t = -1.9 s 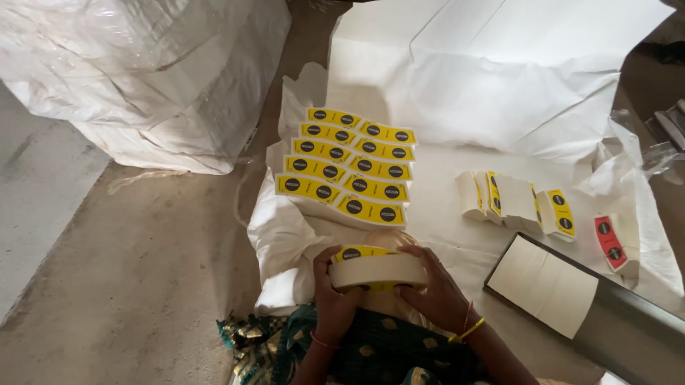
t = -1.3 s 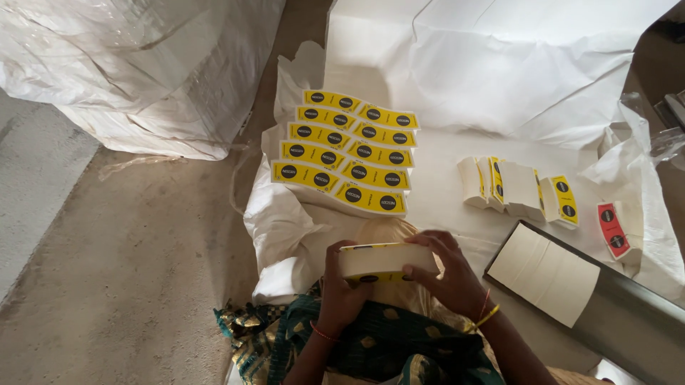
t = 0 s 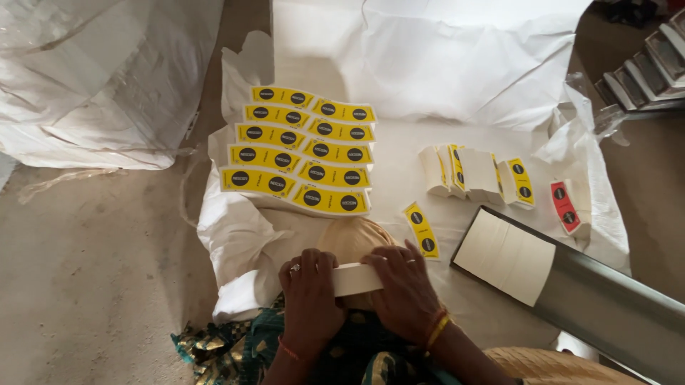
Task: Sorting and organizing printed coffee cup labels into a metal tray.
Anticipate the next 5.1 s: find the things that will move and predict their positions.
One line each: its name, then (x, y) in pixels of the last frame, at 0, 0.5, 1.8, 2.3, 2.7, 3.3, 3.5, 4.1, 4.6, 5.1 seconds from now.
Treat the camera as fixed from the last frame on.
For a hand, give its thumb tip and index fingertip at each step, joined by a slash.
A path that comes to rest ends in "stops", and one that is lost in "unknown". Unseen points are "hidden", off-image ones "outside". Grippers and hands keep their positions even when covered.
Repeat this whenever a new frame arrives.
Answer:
stack of yellow cup labels: (356, 279) (346, 267) (436, 230) (560, 257) (562, 262) (554, 267) (553, 273) hidden hidden hidden
left hand: (339, 288)/(335, 265) (349, 282)/(334, 257) (368, 252)/(365, 201) (377, 251)/(363, 234) (361, 260)/(351, 243) (438, 226)/(435, 203) (455, 193)/(453, 177) (453, 195)/(447, 188) stops
right hand: (376, 288)/(366, 260) (357, 309)/(363, 231) (438, 250)/(456, 238) (548, 264)/(571, 281) (569, 241)/(604, 238) (552, 252)/(575, 255) (562, 241)/(607, 233) (512, 186)/(551, 174) (520, 167)/(520, 174) (488, 168)/(514, 171)

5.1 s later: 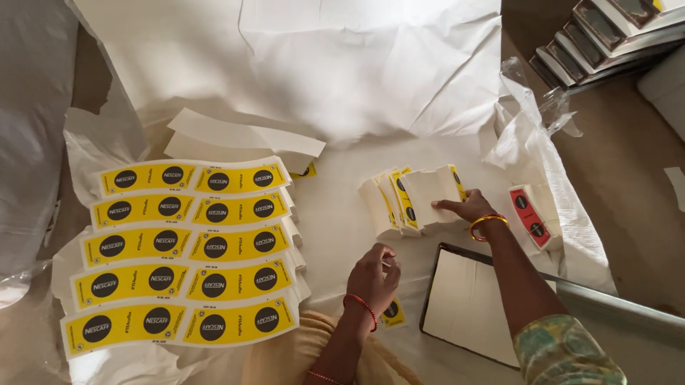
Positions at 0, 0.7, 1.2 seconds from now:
right hand: (434, 204)/(463, 198) (436, 210)/(469, 179) (441, 228)/(460, 180)

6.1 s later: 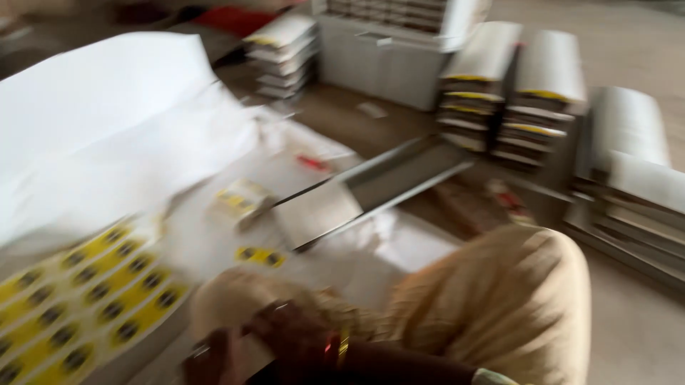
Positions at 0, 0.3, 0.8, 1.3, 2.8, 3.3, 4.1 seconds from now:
stack of yellow cup labels: (252, 353) (224, 382) outside (214, 371) outside outside outside
large white wrapping paper: (182, 192) (182, 192) (182, 192) (182, 192) (182, 192) (182, 192) (196, 258)
right hand: (271, 368)/(260, 332) outside/(201, 362) outside/(183, 343) outside/(187, 331) outside/(234, 357) outside/(237, 353) outside/(239, 360)

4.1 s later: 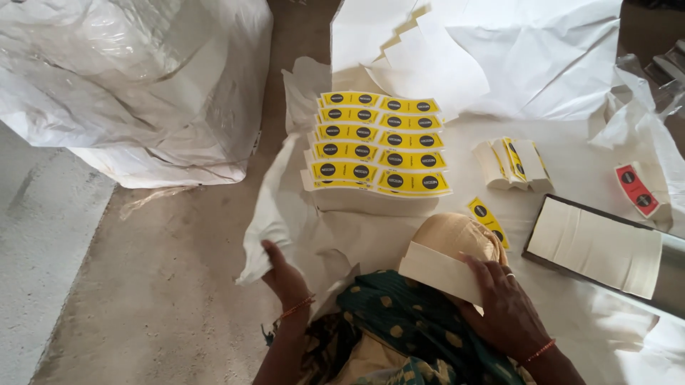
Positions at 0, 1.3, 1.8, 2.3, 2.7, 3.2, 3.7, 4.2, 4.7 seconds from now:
stack of yellow cup labels: (444, 274) (468, 282) (455, 256) (621, 260) outside (674, 237) (675, 246) (682, 255) hidden
stack of yellow cup labels: (530, 163) (530, 163) (530, 163) (530, 163) (530, 163) (530, 163) (530, 163) (530, 163) (525, 144)
left hand: (271, 247)/(279, 242) (444, 294)/(451, 261) (448, 285)/(451, 243) (556, 244)/(615, 209) (529, 184)/(536, 170) (530, 184)/(534, 175) (525, 186)/(536, 179) (503, 182)/(501, 170) (501, 172)/(497, 167)
right hand: (459, 301)/(467, 253) (463, 306)/(469, 248) (456, 293)/(491, 215) (606, 290)/(647, 257) outside outside (665, 209)/(656, 205) (576, 176)/(588, 166) (524, 184)/(541, 139)

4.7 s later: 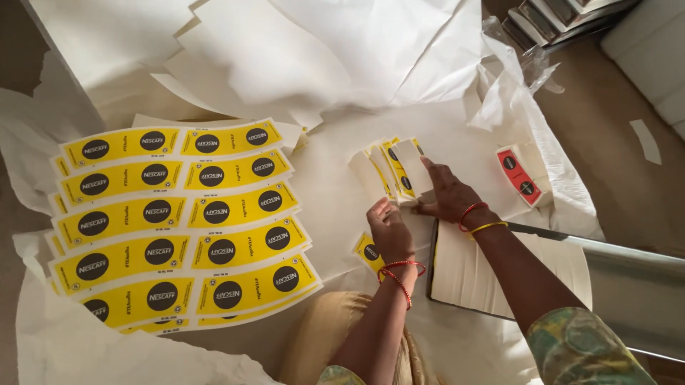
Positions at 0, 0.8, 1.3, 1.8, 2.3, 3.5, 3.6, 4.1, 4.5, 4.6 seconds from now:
stack of yellow cup labels: (412, 168) (463, 159) (423, 325) outside outside (576, 293) (620, 285) (585, 273) (606, 292) (606, 292)
left hand: (391, 209)/(385, 200) (399, 200)/(395, 203) (388, 323)/(389, 285) outside outside (460, 347)/(471, 310) (448, 273)/(445, 250) (402, 227)/(399, 214) (389, 207)/(372, 197) (387, 205)/(369, 195)
right hand: (416, 213)/(426, 157) (473, 185)/(487, 154) outside/(490, 362) outside outside (568, 321)/(589, 316) (601, 301)/(622, 304) (578, 292)/(592, 287) (464, 198)/(470, 188) (444, 192)/(450, 182)

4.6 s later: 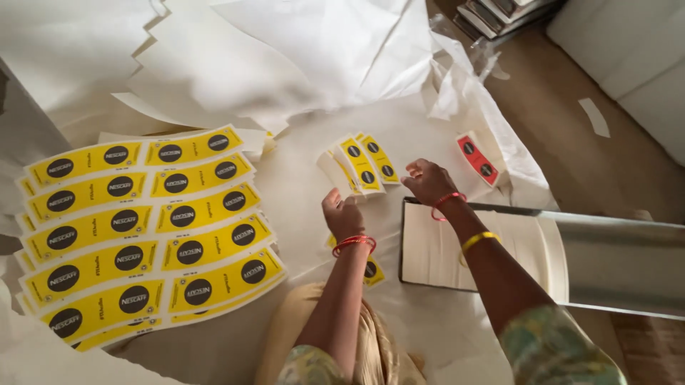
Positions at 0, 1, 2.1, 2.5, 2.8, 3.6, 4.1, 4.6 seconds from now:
loose bunch of yellow cup labels: (360, 166) (354, 167) (348, 179) (344, 185) (337, 183) stops
left hand: (350, 197)/(334, 189) (340, 176)/(330, 188) (355, 183)/(343, 188) (350, 186)/(338, 188) (346, 188)/(334, 190) (337, 185)/(325, 190) stops
right hand: (404, 180)/(410, 170) (356, 190)/(378, 164) (370, 180)/(383, 160) (377, 192)/(373, 163) (383, 173)/(380, 164) (387, 169)/(381, 149) (360, 169)/(380, 156) (360, 169)/(378, 151)

